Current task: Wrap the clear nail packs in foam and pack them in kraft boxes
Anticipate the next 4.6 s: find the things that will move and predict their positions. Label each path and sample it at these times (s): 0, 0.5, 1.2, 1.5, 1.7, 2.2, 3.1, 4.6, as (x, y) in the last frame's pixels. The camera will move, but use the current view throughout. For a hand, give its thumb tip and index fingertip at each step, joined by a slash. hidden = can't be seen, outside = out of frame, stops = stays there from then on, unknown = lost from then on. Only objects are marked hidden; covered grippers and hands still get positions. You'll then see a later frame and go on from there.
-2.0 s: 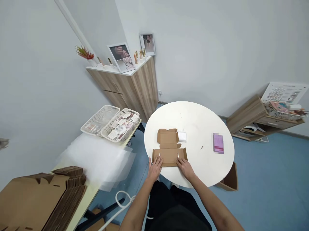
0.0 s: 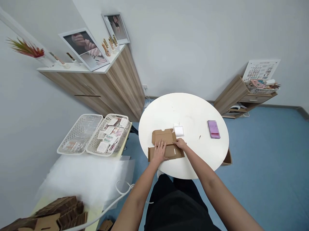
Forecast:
left hand: (169, 158)/(167, 141) (169, 158)/(167, 142) (170, 157)/(167, 142) (170, 158)/(167, 143) (170, 159)/(167, 142) (170, 158)/(167, 142) (170, 159)/(167, 141) (159, 154)/(158, 153)
right hand: (173, 142)/(175, 145) (179, 148)/(177, 145) (179, 149)/(177, 147) (182, 157)/(180, 154) (177, 158)/(175, 151) (187, 145)/(185, 146) (176, 150)/(175, 149) (172, 160)/(167, 143)

